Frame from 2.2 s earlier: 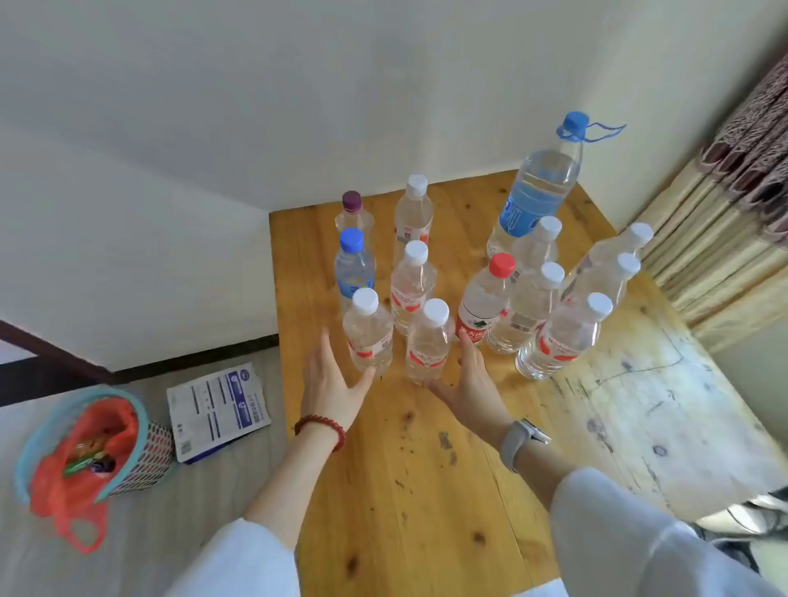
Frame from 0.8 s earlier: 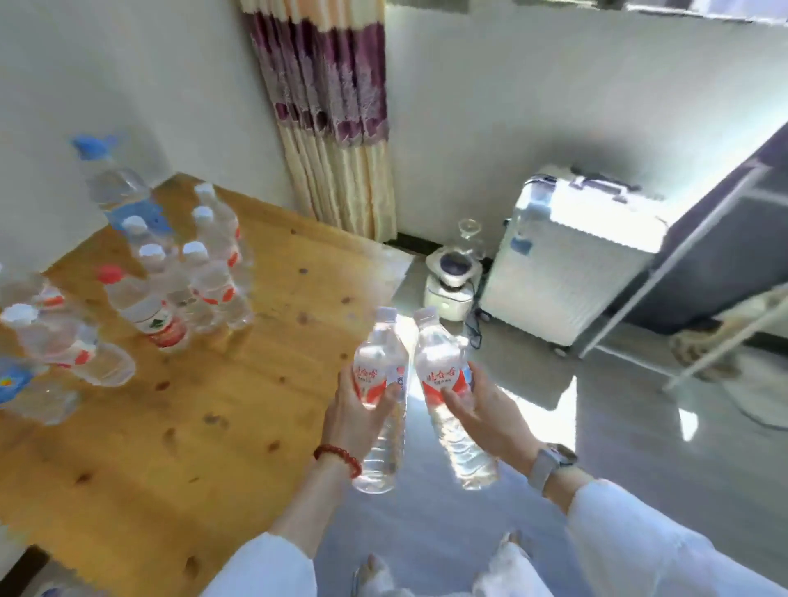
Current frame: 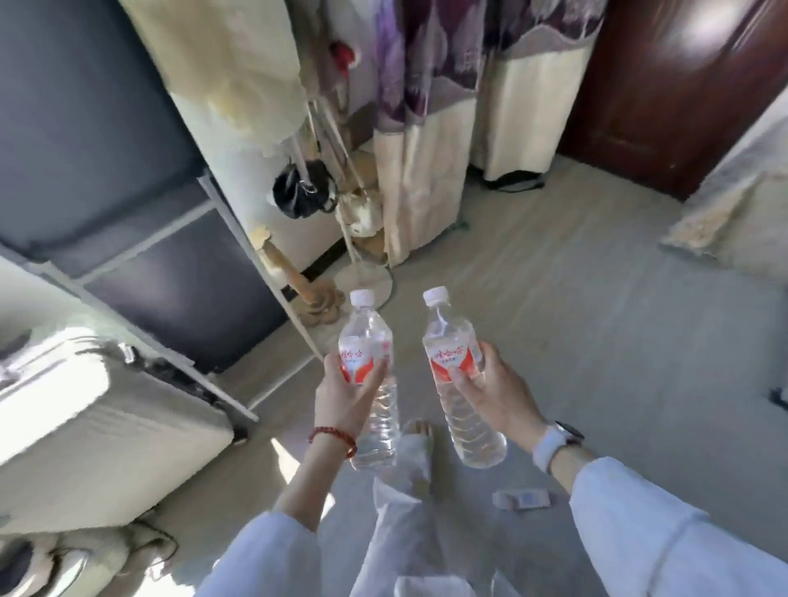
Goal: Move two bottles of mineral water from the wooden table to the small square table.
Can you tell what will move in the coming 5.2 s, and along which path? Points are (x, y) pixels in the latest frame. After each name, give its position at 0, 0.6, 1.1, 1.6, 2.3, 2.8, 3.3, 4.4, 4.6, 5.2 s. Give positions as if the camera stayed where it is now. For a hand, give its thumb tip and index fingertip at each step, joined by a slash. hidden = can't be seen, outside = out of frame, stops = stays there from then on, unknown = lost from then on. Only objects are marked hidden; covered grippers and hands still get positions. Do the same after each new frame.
white-capped water bottle: (368, 379) (599, 123) (776, 44) outside outside outside outside outside hidden hidden
white-capped water bottle: (461, 379) (652, 174) outside outside outside outside outside hidden hidden hidden
left hand: (383, 360)/(354, 359) (601, 143)/(575, 146) (763, 70)/(733, 77) outside outside outside outside (746, 30)/(727, 31) (699, 59)/(676, 64) (595, 275)/(577, 291)
right hand: (445, 366)/(463, 352) (650, 160)/(669, 163) outside outside outside outside outside (772, 30)/(760, 38) (716, 43)/(700, 54) (578, 223)/(564, 238)

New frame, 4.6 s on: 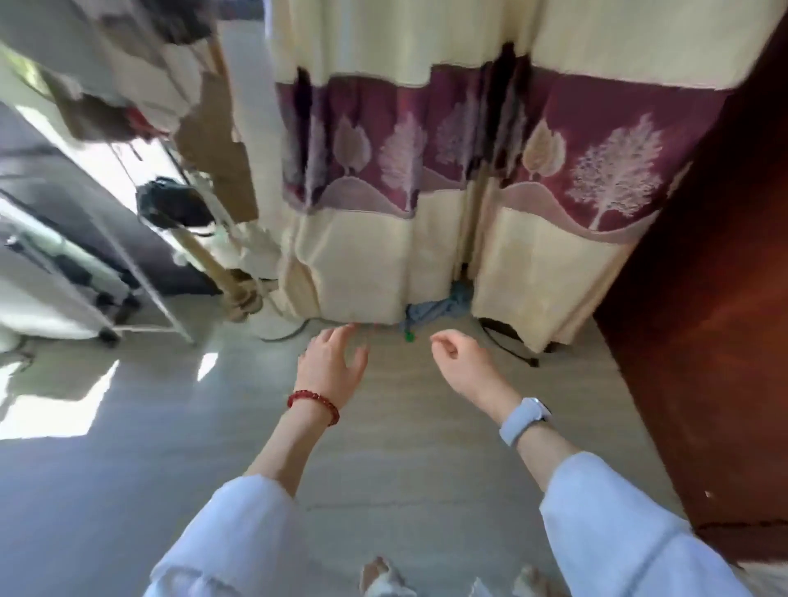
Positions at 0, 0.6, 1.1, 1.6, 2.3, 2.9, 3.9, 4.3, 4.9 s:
left hand: (358, 346)/(348, 329) outside outside outside outside outside outside outside outside
right hand: (428, 344)/(423, 341) outside outside outside outside outside outside outside outside

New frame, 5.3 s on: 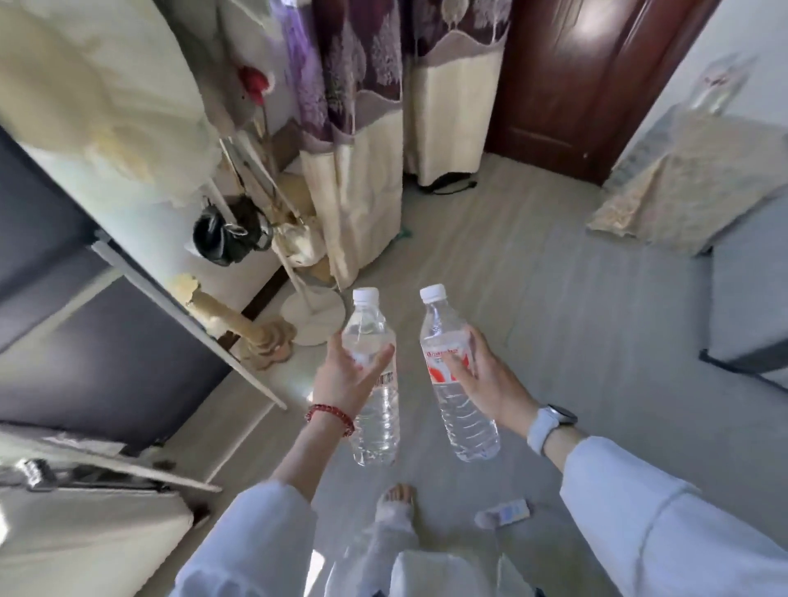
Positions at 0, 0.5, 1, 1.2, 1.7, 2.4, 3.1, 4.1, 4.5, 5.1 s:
white-capped water bottle: (371, 377) (542, 197) (643, 106) (671, 81) (751, 67) (763, 92) (772, 78) (770, 76) (770, 76) hidden
white-capped water bottle: (457, 373) (603, 215) (705, 126) (729, 97) outside (787, 96) outside outside outside hidden
left hand: (391, 340)/(355, 326) (568, 178)/(542, 174) (667, 90)/(645, 89) (692, 67)/(672, 67) (772, 62)/(753, 56) (771, 96)/(760, 84) (775, 81)/(774, 72) (764, 62)/(754, 55) (689, 45)/(674, 39) (618, 135)/(599, 141)
right hand: (444, 344)/(454, 327) (604, 191)/(620, 189) (707, 108)/(725, 109) (730, 81)/(752, 82) (787, 66)/outside (778, 92)/outside (783, 85)/outside (787, 70)/(780, 75) (708, 46)/(698, 53) (613, 109)/(597, 119)

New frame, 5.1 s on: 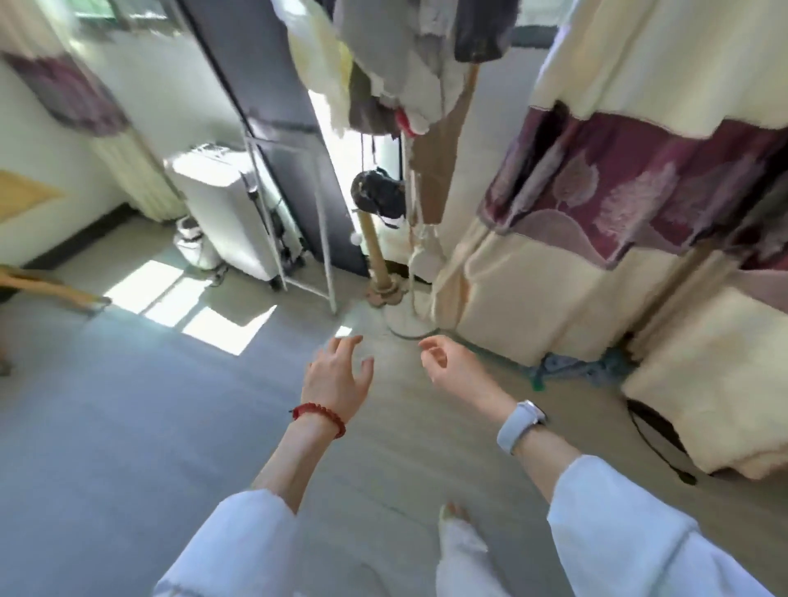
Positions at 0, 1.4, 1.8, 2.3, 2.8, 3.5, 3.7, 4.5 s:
white-capped water bottle: hidden outside outside outside outside outside (13, 159) (203, 230)
white-capped water bottle: hidden outside outside outside outside outside (26, 169) (175, 261)
left hand: (371, 358)/(362, 340) outside outside outside outside outside (7, 148)/(19, 148) (188, 225)/(211, 223)
right hand: (425, 356)/(422, 349) outside outside outside outside outside (16, 163)/(46, 165) (176, 251)/(184, 271)

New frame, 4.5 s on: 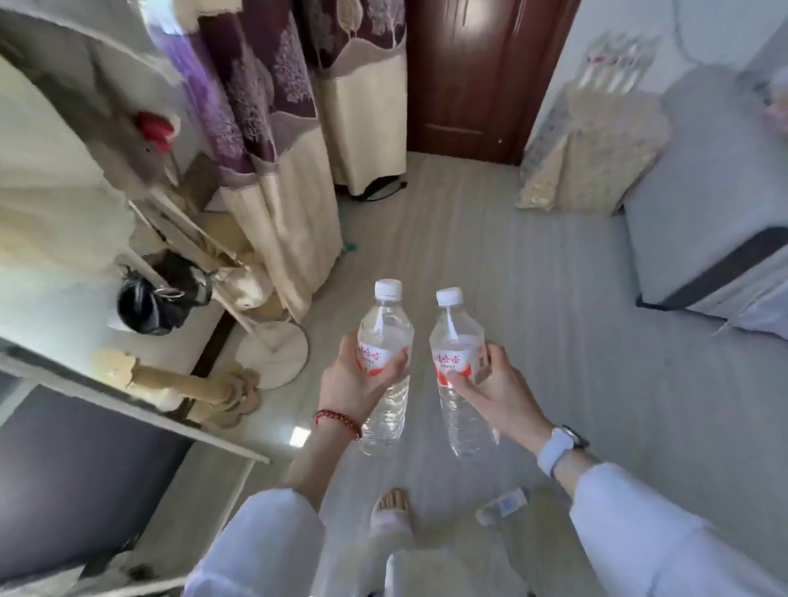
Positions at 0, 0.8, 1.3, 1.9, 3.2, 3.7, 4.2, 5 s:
white-capped water bottle: (384, 366) (568, 107) (611, 30) (643, 31) (608, 46) (609, 41) (610, 40) outside
white-capped water bottle: (462, 373) (611, 137) (645, 59) (668, 49) (621, 57) (618, 54) (617, 53) outside
left hand: (406, 357)/(374, 349) (579, 108)/(555, 111) (617, 35)/(600, 39) (645, 42)/(627, 43) (604, 68)/(597, 56) (603, 65)/(597, 53) (604, 65)/(596, 53) (598, 10)/(587, 8)
right hand: (446, 377)/(471, 355) (602, 130)/(616, 135) (639, 54)/(652, 58) (659, 51)/(669, 50) (613, 67)/(620, 56) (608, 63)/(618, 53) (608, 64)/(621, 51) (618, 0)/(610, 5)

